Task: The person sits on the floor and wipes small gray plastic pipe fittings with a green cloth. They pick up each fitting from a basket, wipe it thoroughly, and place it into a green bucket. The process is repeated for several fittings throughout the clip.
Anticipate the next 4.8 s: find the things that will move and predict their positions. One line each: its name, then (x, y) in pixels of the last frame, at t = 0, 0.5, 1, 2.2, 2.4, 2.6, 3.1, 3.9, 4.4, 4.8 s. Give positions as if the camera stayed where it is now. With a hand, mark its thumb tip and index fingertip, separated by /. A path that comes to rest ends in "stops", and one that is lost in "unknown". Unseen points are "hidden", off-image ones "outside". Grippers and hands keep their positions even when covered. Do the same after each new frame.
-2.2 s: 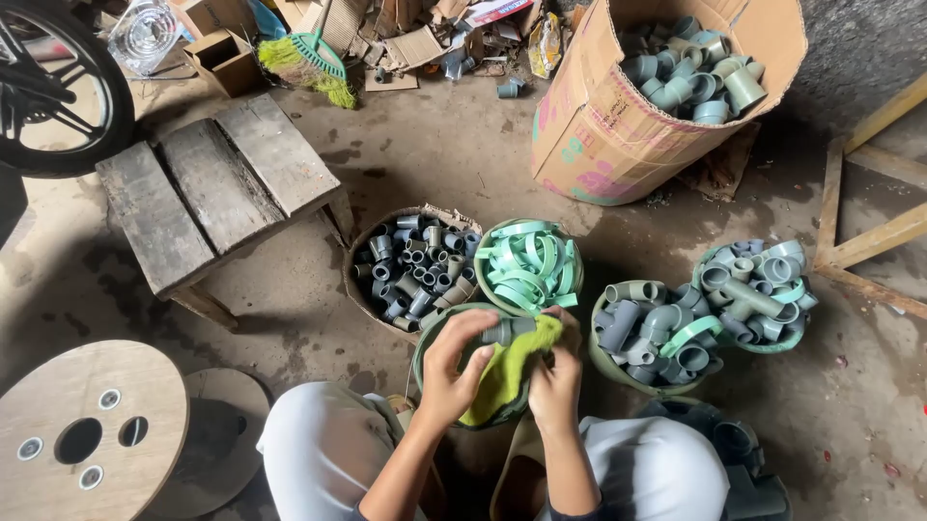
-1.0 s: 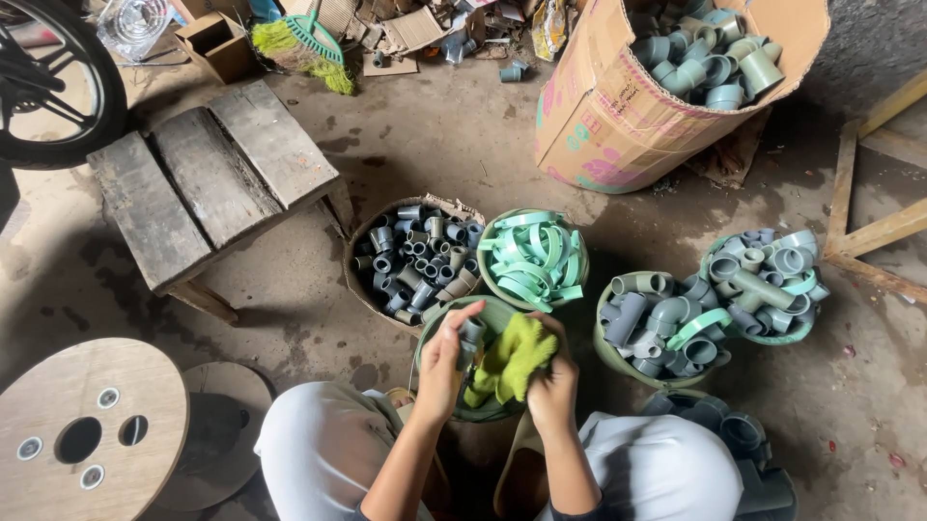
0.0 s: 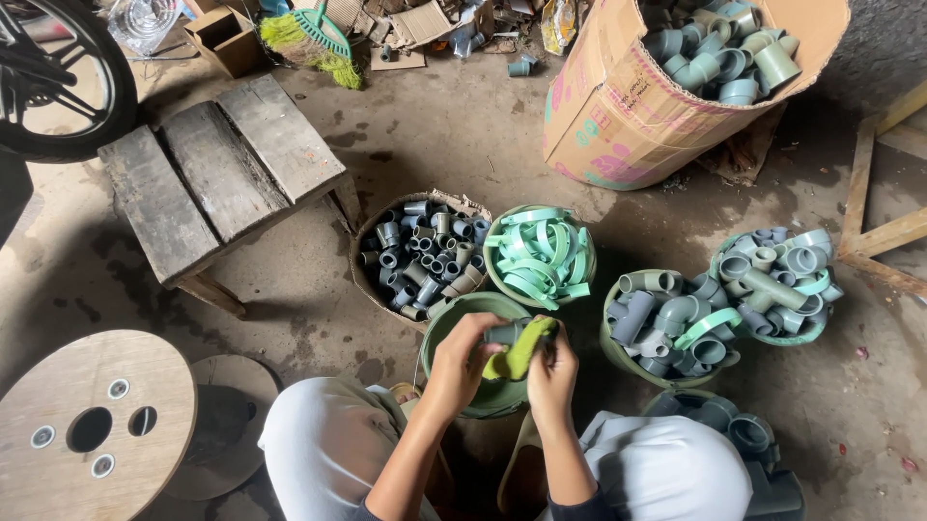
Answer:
green and gray cloth: (524, 349) (510, 351) (524, 350) (540, 351) (546, 349) (523, 349) (516, 352) (524, 344) (523, 348) (504, 347)
small gray pipe fitting: (503, 334) (497, 334) (505, 331) (515, 328) (487, 315) (512, 326) (499, 323) (510, 328) (500, 330) (495, 363)
left hand: (502, 342)/(505, 318) (485, 327)/(485, 332) (501, 341)/(500, 323) (508, 344)/(501, 320) (488, 333)/(483, 318) (506, 343)/(497, 322) (482, 332)/(487, 342) (509, 354)/(492, 345) (483, 335)/(503, 331) (473, 331)/(503, 348)
right hand: (536, 340)/(534, 319) (519, 342)/(526, 323) (540, 337)/(536, 320) (539, 342)/(539, 327) (532, 343)/(528, 327) (524, 345)/(514, 327) (547, 355)/(505, 338) (521, 351)/(525, 347) (520, 353)/(518, 351) (512, 357)/(499, 329)

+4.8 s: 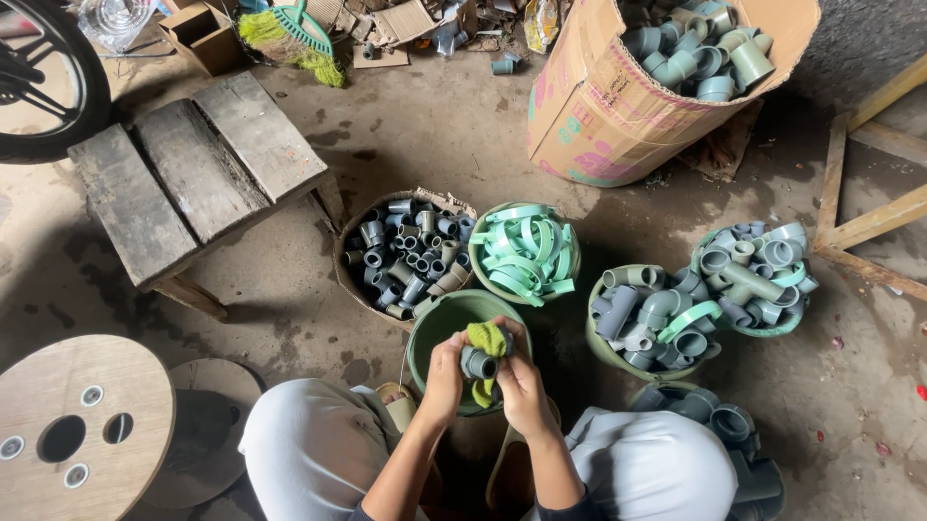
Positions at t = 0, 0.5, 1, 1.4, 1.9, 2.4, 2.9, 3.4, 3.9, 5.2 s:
green and gray cloth: (488, 347) (499, 346) (520, 342) (512, 337) (488, 363) (493, 383) (514, 344) (506, 353) stops
small gray pipe fitting: (479, 363) (481, 342) (494, 329) (487, 329) (475, 328) (488, 352) (483, 343) (485, 354) (494, 338) (480, 353)
left hand: (458, 332)/(487, 348) (451, 329)/(476, 340) (483, 348)/(480, 331) (479, 343)/(474, 349) (480, 347)/(470, 327) (473, 360)/(493, 335) (477, 350)/(474, 327) (479, 346)/(469, 359) (477, 349)/(486, 320) (461, 348)/(477, 333)
right hand: (496, 357)/(483, 329) (481, 360)/(494, 330) (499, 347)/(495, 348) (500, 354)/(500, 326) (503, 355)/(499, 359) (509, 350)/(505, 346) (510, 358)/(512, 332) (492, 378)/(507, 336) (512, 350)/(503, 347) (517, 349)/(515, 362)

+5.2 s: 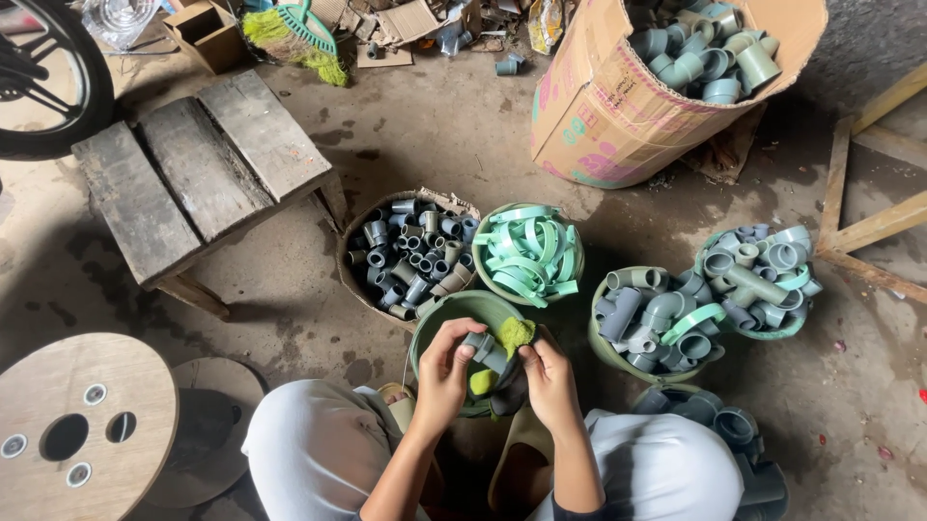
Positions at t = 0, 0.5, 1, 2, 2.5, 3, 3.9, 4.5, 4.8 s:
green and gray cloth: (508, 352) (493, 374) (522, 353) (528, 352) (518, 353) (516, 367) (483, 357) (522, 350) (527, 349)
small gray pipe fitting: (487, 350) (486, 333) (478, 320) (499, 340) (501, 343) (495, 354) (461, 360) (487, 342) (500, 340)
left hand: (468, 345)/(484, 331) (472, 335)/(473, 318) (463, 327)/(462, 309) (471, 334)/(479, 326) (490, 348)/(495, 331) (484, 364)/(498, 342) (441, 340)/(457, 328) (476, 339)/(479, 333) (497, 350)/(494, 329)
right hand: (523, 347)/(520, 360) (500, 358)/(502, 366) (538, 348)/(548, 337) (507, 348)/(526, 334) (504, 352)/(515, 329) (534, 345)/(517, 333) (463, 379)/(484, 352) (511, 347)/(524, 335) (525, 342)/(528, 333)

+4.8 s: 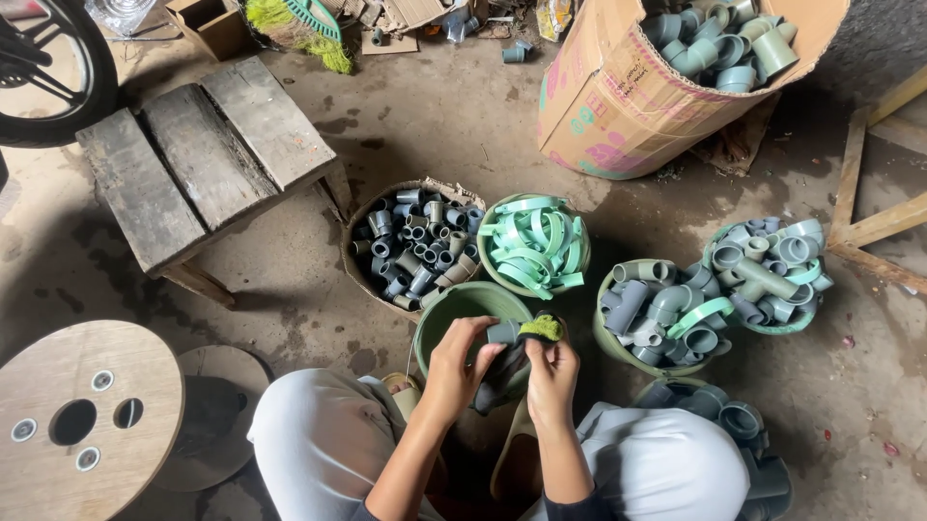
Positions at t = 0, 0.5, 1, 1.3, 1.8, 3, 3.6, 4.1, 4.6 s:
green and gray cloth: (530, 342) (579, 337) (566, 344) (587, 353) (556, 344) (529, 353) (532, 354) (529, 361) (525, 364)
small gray pipe fitting: (503, 333) (481, 311) (470, 334) hidden hidden hidden hidden hidden hidden
left hand: (499, 343)/(496, 322) (475, 326)/(467, 306) (465, 339)/(455, 333) (458, 333)/(451, 328) (424, 289)/(409, 269) (507, 359)/(507, 332) (514, 370)/(508, 336) (506, 365)/(500, 334) (497, 352)/(492, 325)
right hand: (528, 334)/(531, 326) (596, 322)/(592, 316) (625, 328)/(616, 330) (616, 326)/(608, 335) (590, 312)/(577, 318) (535, 351)/(531, 340) (542, 348)/(537, 339) (530, 354)/(528, 355) (524, 356)/(524, 347)

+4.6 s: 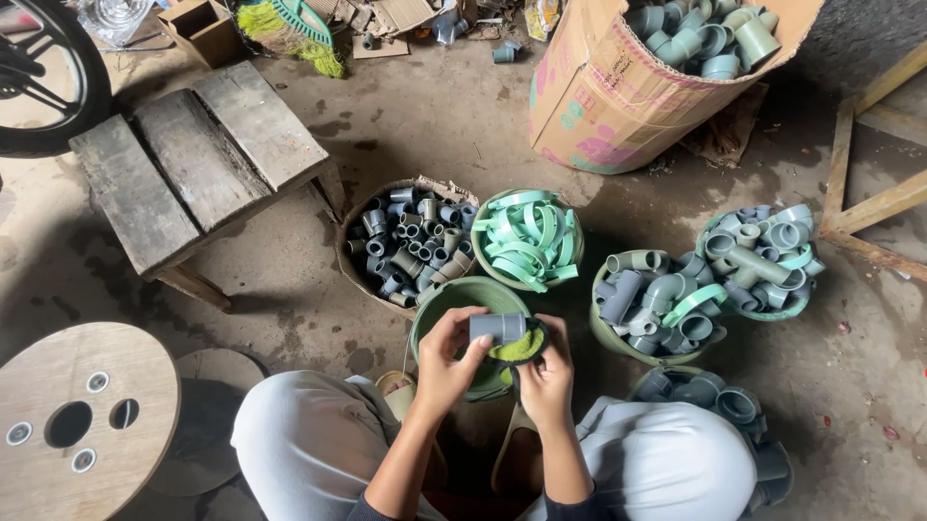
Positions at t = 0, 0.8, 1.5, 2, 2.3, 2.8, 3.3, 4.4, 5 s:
dark gray pipe fitting: (497, 329) (493, 334) (505, 331) (496, 328) (513, 342) (490, 331) (476, 333) (511, 346) (513, 338)
left hand: (490, 336)/(484, 310) (490, 344)/(482, 321) (492, 340)/(496, 322) (488, 336)/(484, 314) (511, 351)/(520, 331) (475, 337)/(474, 307) (465, 329)/(468, 288) (510, 367)/(513, 320) (509, 355)/(503, 320)
right hand: (518, 340)/(517, 331) (519, 350)/(513, 338) (518, 340)/(521, 324) (518, 338)/(522, 328) (542, 338)/(527, 346) (511, 342)/(501, 348) (508, 348)/(501, 337) (543, 335)/(535, 325) (521, 341)/(531, 339)

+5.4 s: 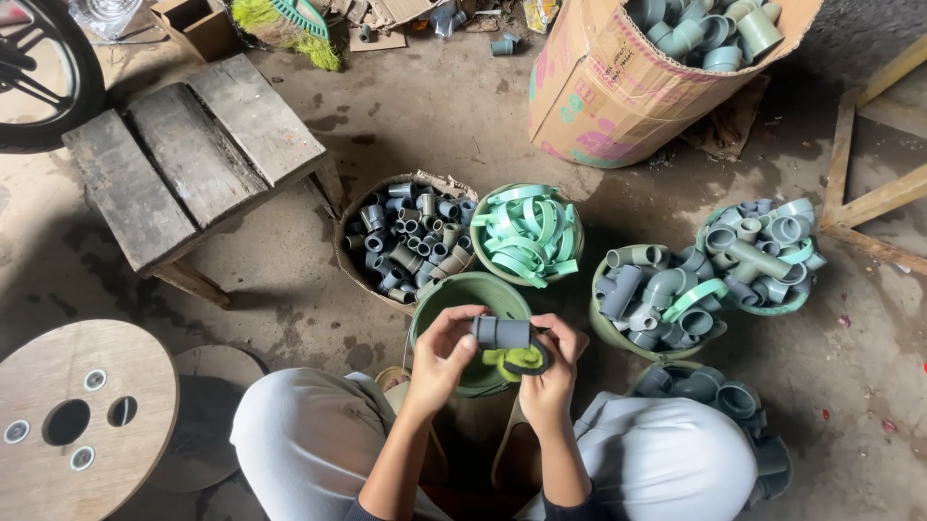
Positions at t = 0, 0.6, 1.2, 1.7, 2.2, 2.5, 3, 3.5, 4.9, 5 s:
dark gray pipe fitting: (501, 333) (523, 335) (523, 336) (512, 331) (504, 328) (501, 328) (505, 338) (461, 333) (508, 334) (501, 328)
left hand: (473, 337)/(482, 311) (513, 359)/(507, 330) (509, 355)/(509, 325) (495, 343)/(490, 311) (484, 339)/(488, 306) (489, 339)/(486, 311) (506, 361)/(491, 314) (470, 352)/(458, 305) (506, 351)/(506, 325) (486, 340)/(483, 308)
right hand: (533, 343)/(521, 346) (554, 336)/(541, 336) (530, 337)/(537, 339) (517, 337)/(527, 336) (529, 335)/(528, 347) (511, 337)/(522, 337) (515, 346)/(511, 351) (535, 333)/(534, 327) (534, 336)/(529, 328) (518, 339)/(519, 343)

